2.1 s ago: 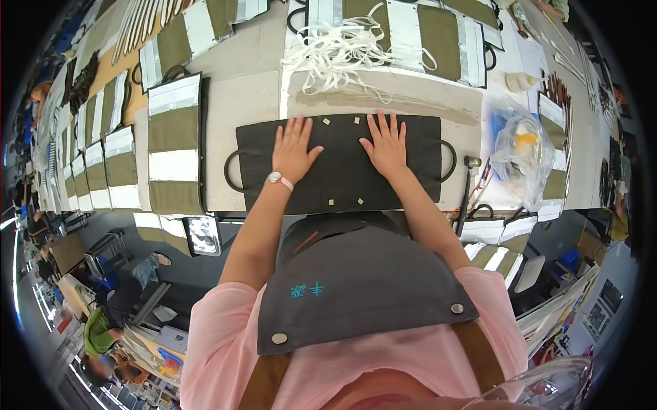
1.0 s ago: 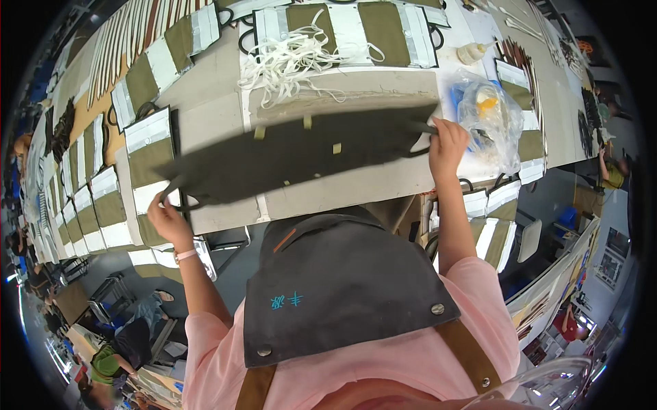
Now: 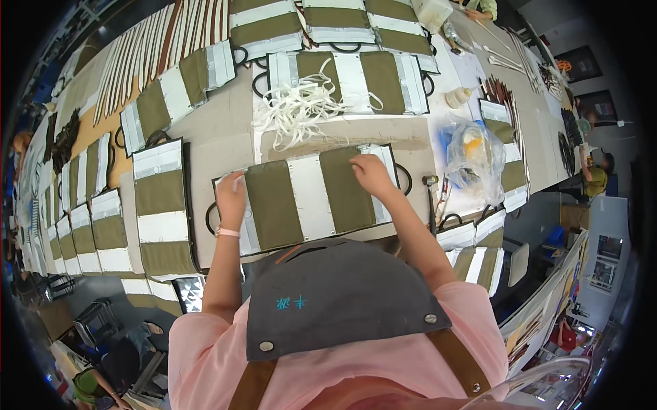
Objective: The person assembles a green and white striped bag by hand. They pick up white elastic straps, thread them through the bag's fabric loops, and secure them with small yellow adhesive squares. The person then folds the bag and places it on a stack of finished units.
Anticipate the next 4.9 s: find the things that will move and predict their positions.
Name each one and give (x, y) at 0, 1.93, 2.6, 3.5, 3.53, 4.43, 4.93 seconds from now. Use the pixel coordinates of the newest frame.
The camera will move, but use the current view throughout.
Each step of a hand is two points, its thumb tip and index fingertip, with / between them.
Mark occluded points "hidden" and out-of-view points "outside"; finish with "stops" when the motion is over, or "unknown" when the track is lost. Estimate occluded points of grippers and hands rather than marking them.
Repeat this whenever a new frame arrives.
tangled bundle of white straps: (300, 110) (229, 92) (271, 150) (257, 173) (256, 174) (223, 173) (301, 189)
single white strap: hidden (290, 149) (376, 186) (387, 191) (384, 190) (384, 191) (357, 159)
left hand: (241, 182)/(240, 173) (212, 110)/(218, 102) (239, 162)/(252, 146) (210, 174)/(212, 163) (208, 173)/(210, 161) (202, 193)/(218, 164) (237, 192)/(262, 175)
right hand: (356, 169)/(352, 162) (323, 175)/(323, 177) (435, 195)/(427, 205) (408, 209)/(400, 217) (409, 208)/(401, 215) (409, 214)/(400, 207) (355, 199)/(364, 198)

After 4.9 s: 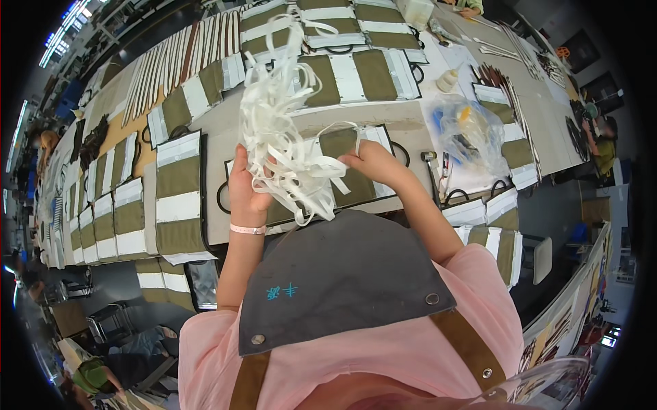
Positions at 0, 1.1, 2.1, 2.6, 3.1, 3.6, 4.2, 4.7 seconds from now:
tangled bundle of white straps: (285, 133) (286, 130) (295, 136) (189, 128) (253, 102) (294, 78) (298, 86) (298, 86)
single white strap: (344, 125) hidden hidden (394, 165) (384, 167) (445, 164) (300, 188) (331, 170)
left hand: (237, 146)/(258, 132) (245, 147)/(251, 128) (245, 146)/(253, 126) (198, 154)/(209, 138) (221, 122)/(222, 108) (299, 93)/(290, 101) (267, 186)/(272, 185) (275, 177)/(275, 179)
right hand: (346, 161)/(355, 162) (338, 159)/(328, 135) (329, 159)/(327, 154) (379, 115)/(382, 119) (381, 127)/(370, 122) (448, 171)/(444, 167) (331, 193)/(336, 197) (391, 163)/(400, 166)

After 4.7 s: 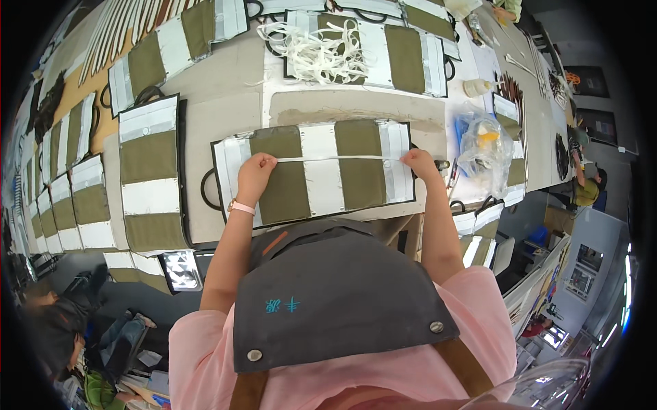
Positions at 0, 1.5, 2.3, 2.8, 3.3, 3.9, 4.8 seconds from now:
single white strap: (337, 158) (298, 150) (298, 149) (303, 149) stops
left hand: (271, 162)/(271, 163) (235, 141)/(230, 145) (233, 144)/(228, 145) (243, 163)/(243, 145) (246, 162)/(241, 143) (246, 161)/(244, 142) (263, 164)/(251, 141)
right hand: (400, 159)/(408, 163) (253, 141)/(261, 143) (253, 141)/(261, 143) (252, 142)/(260, 142) (257, 141)/(257, 140) (269, 141)/(262, 144) (283, 140)/(291, 144)

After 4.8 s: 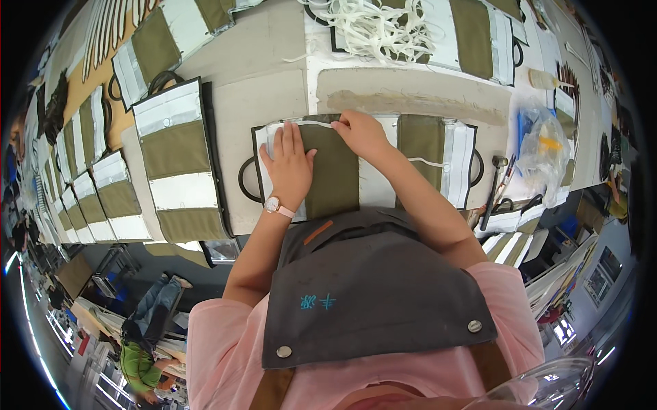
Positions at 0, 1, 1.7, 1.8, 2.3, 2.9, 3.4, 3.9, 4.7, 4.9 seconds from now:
single white strap: (361, 138) (353, 130) (352, 126) (352, 126) (353, 125) (353, 125) (352, 123) (362, 121) stops
left hand: (310, 151)/(295, 126) (308, 152)/(299, 124) (303, 149)/(303, 123) (301, 149)/(302, 124) (299, 149)/(308, 122) (327, 148)/(313, 119) (331, 147)/(324, 120) (334, 147)/(324, 119) (318, 143)/(311, 120) (315, 144)/(311, 120)
right hand: (334, 125)/(343, 128) (333, 119)/(340, 122) (330, 119)/(339, 122) (330, 119)/(339, 122) (330, 118)/(339, 120) (330, 120)/(339, 121) (347, 126)/(354, 127) (367, 120)/(375, 125) stops

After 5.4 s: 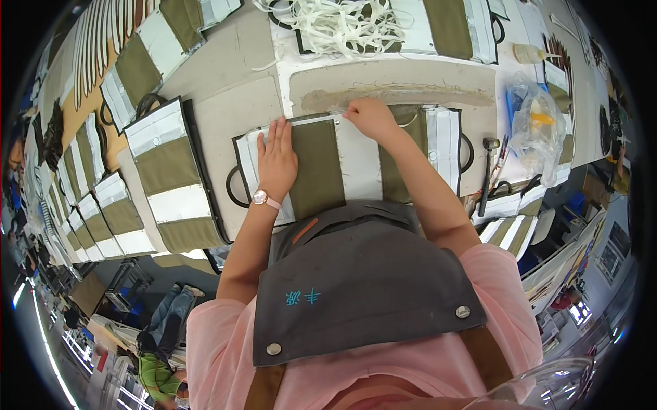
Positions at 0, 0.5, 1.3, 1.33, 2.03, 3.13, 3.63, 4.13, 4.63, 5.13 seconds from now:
single white strap: (340, 117) (340, 117) (340, 117) (340, 117) (340, 117) (328, 122) stops
left hand: (286, 147)/(285, 124) (285, 148)/(282, 129) (283, 148)/(279, 128) (283, 148)/(279, 129) (283, 152)/(292, 125) (305, 149)/(292, 125) (302, 147)/(289, 126) (301, 147)/(301, 126) (301, 147)/(292, 125) (302, 147)/(298, 125)
right hand: (344, 115)/(354, 119) (345, 116)/(357, 120) (346, 116)/(355, 120) (346, 116)/(355, 120) (345, 117)/(354, 120) (319, 128)/(327, 120) (317, 121)/(326, 122) stops

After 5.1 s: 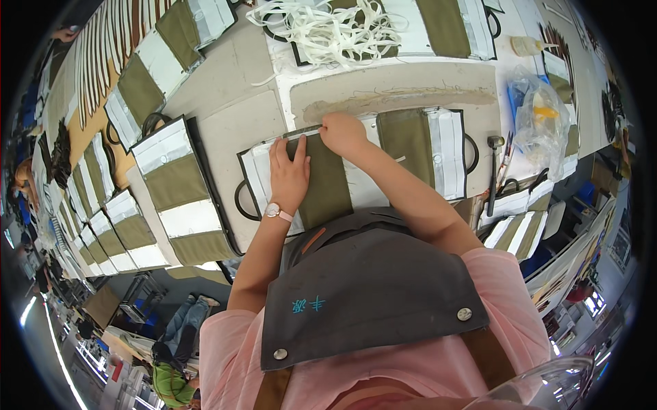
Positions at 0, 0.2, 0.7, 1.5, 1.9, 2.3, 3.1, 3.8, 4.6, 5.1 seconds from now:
single white strap: (328, 129) (328, 129) (338, 130) (339, 126) (340, 126) (334, 124) (356, 122) (361, 120) (369, 120) (372, 120)
left hand: (307, 158)/(301, 137) (308, 155)/(306, 134) (322, 161)/(306, 134) (321, 154)/(314, 130) (321, 155)/(310, 132) (321, 152)/(313, 130) (350, 152)/(339, 121) (345, 154)/(334, 126) (370, 141)/(374, 120) (373, 143)/(378, 121)
right hand: (323, 129)/(328, 131) (320, 129)/(327, 130) (345, 131)/(351, 136) (347, 126)/(354, 128) (346, 124)/(355, 128) (347, 122)/(351, 124) (368, 122)/(370, 122) (380, 119)/(386, 122) (394, 116)/(399, 118) (402, 113)/(408, 119)

